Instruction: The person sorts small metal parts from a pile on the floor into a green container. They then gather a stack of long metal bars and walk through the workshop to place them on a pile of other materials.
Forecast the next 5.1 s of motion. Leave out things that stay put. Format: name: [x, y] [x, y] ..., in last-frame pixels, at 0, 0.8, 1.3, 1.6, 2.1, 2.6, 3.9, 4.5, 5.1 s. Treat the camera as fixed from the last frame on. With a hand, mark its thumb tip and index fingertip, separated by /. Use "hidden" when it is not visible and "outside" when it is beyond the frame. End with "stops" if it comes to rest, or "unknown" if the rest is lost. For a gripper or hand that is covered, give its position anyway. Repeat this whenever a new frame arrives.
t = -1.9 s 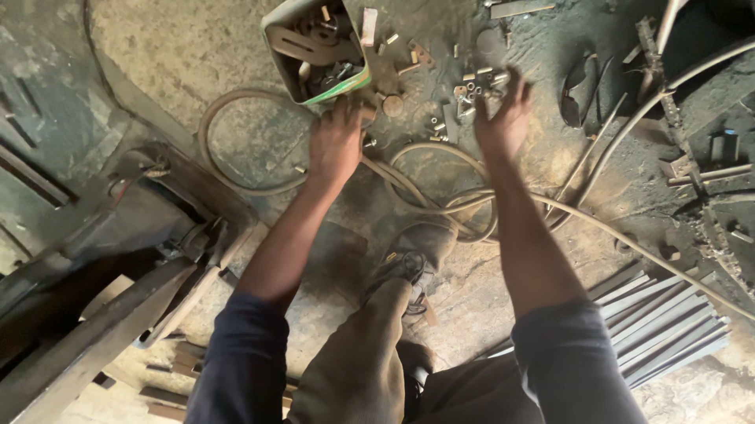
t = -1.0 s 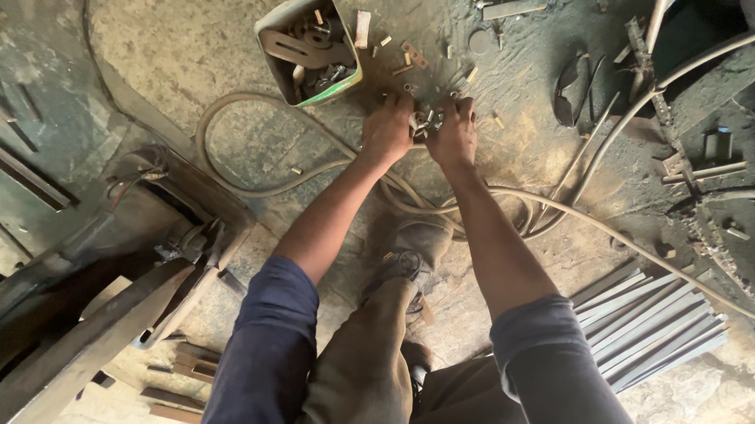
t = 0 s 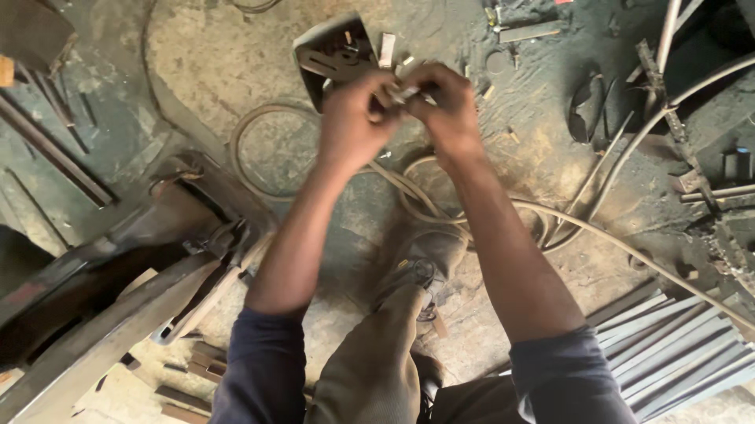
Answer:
handful of small metal parts: [399, 94] [454, 124] [454, 124] [445, 117] [440, 135] [441, 138] [428, 145] [437, 140] [409, 94]
left hand: [403, 114]/[394, 81] [415, 107]/[432, 62] [418, 106]/[427, 77] [426, 100]/[434, 78] [428, 111]/[434, 105] [422, 136]/[421, 130] [361, 101]/[351, 94] [410, 150]/[410, 133] [426, 148]/[430, 135]
right hand: [410, 111]/[407, 87] [494, 118]/[501, 86] [475, 110]/[475, 93] [442, 137]/[454, 107] [443, 142]/[446, 128] [447, 115]/[453, 102] [418, 150]/[446, 123] [449, 147]/[445, 136] [406, 101]/[415, 79]

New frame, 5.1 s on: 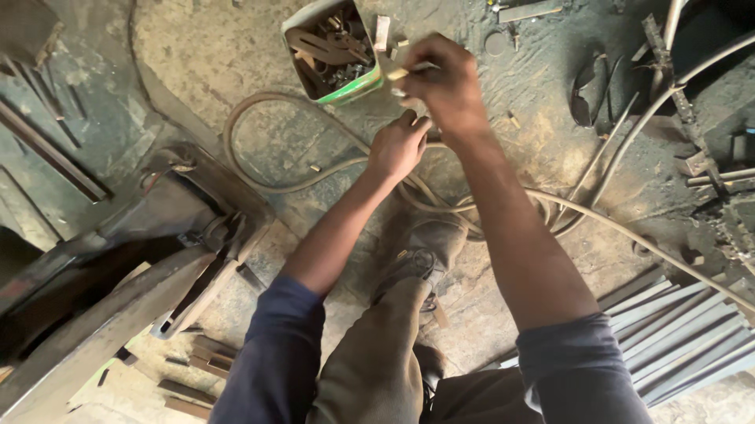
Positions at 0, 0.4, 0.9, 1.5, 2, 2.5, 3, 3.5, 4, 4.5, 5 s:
handful of small metal parts: [403, 78] [447, 130] [452, 131] [454, 131] hidden hidden hidden hidden hidden hidden hidden
left hand: [423, 134]/[427, 121] [364, 89]/[341, 59] [455, 141]/[452, 119] [445, 134]/[447, 126] [457, 138]/[467, 130] [454, 148]/[470, 138] [451, 139]/[467, 129] [462, 140]/[475, 135] [478, 153]/[484, 146] [456, 139]/[462, 129] [411, 130]/[419, 117]
right hand: [401, 85]/[410, 61] [464, 99]/[472, 81] [471, 185]/[471, 164] [461, 191]/[469, 166] [459, 193]/[470, 166] [456, 192]/[469, 167] [458, 195]/[470, 165] [458, 195]/[470, 166] [501, 94]/[514, 80] [462, 58]/[470, 40] [409, 64]/[390, 43]

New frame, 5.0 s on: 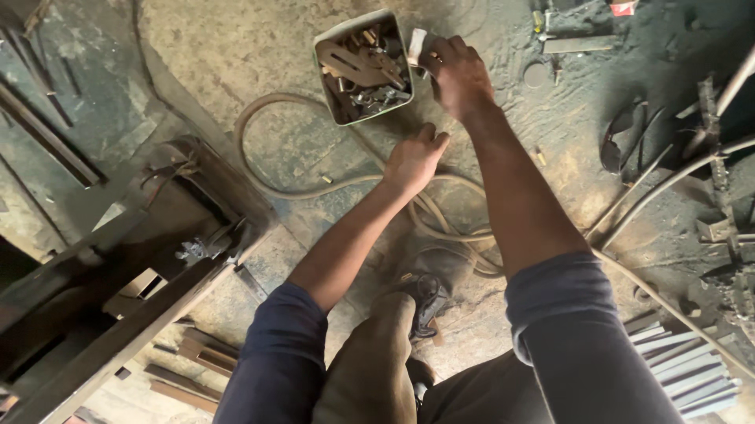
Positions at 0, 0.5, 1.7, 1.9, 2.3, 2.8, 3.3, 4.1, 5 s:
green tin container: [363, 67] [363, 67] [363, 67] [363, 67] [363, 67] [363, 67] [363, 67] [363, 67] [400, 83]
small white rectangular piece: [416, 46] [423, 51] [426, 50] [430, 60] [420, 131] [431, 154] [445, 204] [376, 120] hidden
left hand: [431, 152]/[442, 139] [418, 153]/[425, 130] [315, 108]/[304, 109] [316, 142]/[306, 139] [331, 174]/[320, 162] [333, 175]/[325, 168] [328, 174]/[323, 167] [335, 146]/[329, 144] [355, 80]/[339, 70]
right hand: [439, 82]/[422, 58] [451, 83]/[435, 60] [432, 65]/[418, 40] [437, 69]/[430, 54] [417, 136]/[428, 119] [433, 157]/[436, 138] [443, 206]/[450, 203] [409, 161]/[432, 122] [595, 374]/[598, 356]

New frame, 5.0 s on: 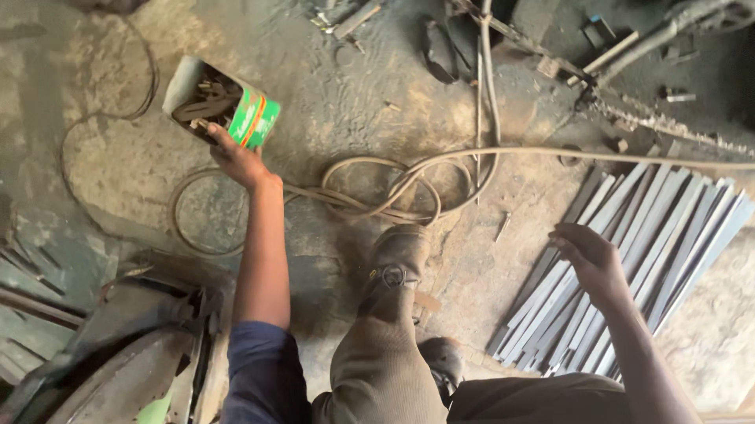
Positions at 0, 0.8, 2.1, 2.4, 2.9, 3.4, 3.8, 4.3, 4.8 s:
green tin container: [222, 106] [284, 67] stops
bundle of flat metal bars: [655, 265] [655, 265] [655, 265] [655, 265] [704, 314] [719, 327] [709, 322] [728, 341] [723, 331]
left hand: [212, 128]/[215, 134] [558, 291]/[569, 283] [541, 302]/[552, 293] [542, 300]/[554, 289] [542, 301]/[560, 284] [556, 312]/[576, 292] [550, 305]/[571, 285] [566, 307]/[586, 285] [566, 302]/[588, 278]
right hand: [559, 242]/[557, 227] outside [582, 329]/[604, 347] [577, 325]/[598, 340] [583, 333]/[591, 343] [585, 332]/[596, 347] [584, 333]/[606, 344] [587, 346]/[612, 354] [585, 348]/[611, 352]

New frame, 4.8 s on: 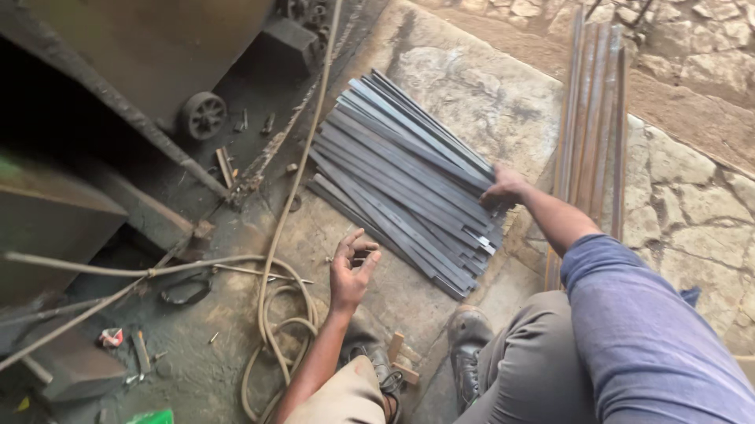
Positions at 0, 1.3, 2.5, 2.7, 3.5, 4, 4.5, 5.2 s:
bundle of flat metal bars: [427, 135] [382, 167] [336, 212] [338, 217] [336, 287] [316, 278] [329, 271] [338, 281]
few flat metal bars: hidden [420, 169] [420, 169] [420, 169] [420, 169] [420, 169] [420, 169] [409, 152]
left hand: [377, 255]/[363, 231] [412, 243]/[414, 238] [388, 243]/[358, 232] [390, 246]/[359, 232] [377, 307]/[361, 266] [332, 291]/[285, 257] [350, 293]/[306, 265] [357, 294]/[318, 269]
right hand: [484, 203]/[497, 177] [428, 164]/[415, 187] [362, 260]/[356, 190] [356, 264]/[350, 190] [373, 360]/[333, 233] [427, 217]/[451, 168] [435, 211]/[455, 184] [442, 199]/[448, 191]

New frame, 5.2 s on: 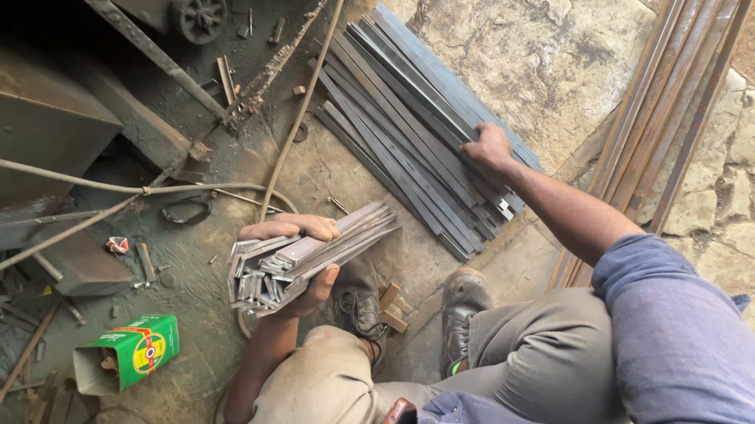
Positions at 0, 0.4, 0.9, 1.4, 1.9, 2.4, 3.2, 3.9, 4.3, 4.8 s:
bundle of flat metal bars: [309, 254] [306, 263] [297, 267] [301, 244] [300, 261] [435, 362] hidden hidden outside outside
few flat metal bars: [422, 97] [419, 99] [365, 205] [250, 251] hidden hidden hidden hidden hidden hidden
left hand: [336, 264]/[294, 231] [335, 267]/[288, 232] [335, 267]/[290, 229] [342, 261]/[287, 211] [298, 219]/[248, 188] [316, 282]/[288, 251] outside outside outside outside
right hand: [463, 148]/[472, 138] [459, 153]/[466, 155] [387, 164]/[400, 181] [355, 265]/[323, 180] [362, 256]/[332, 233] [464, 417]/[440, 359] unknown

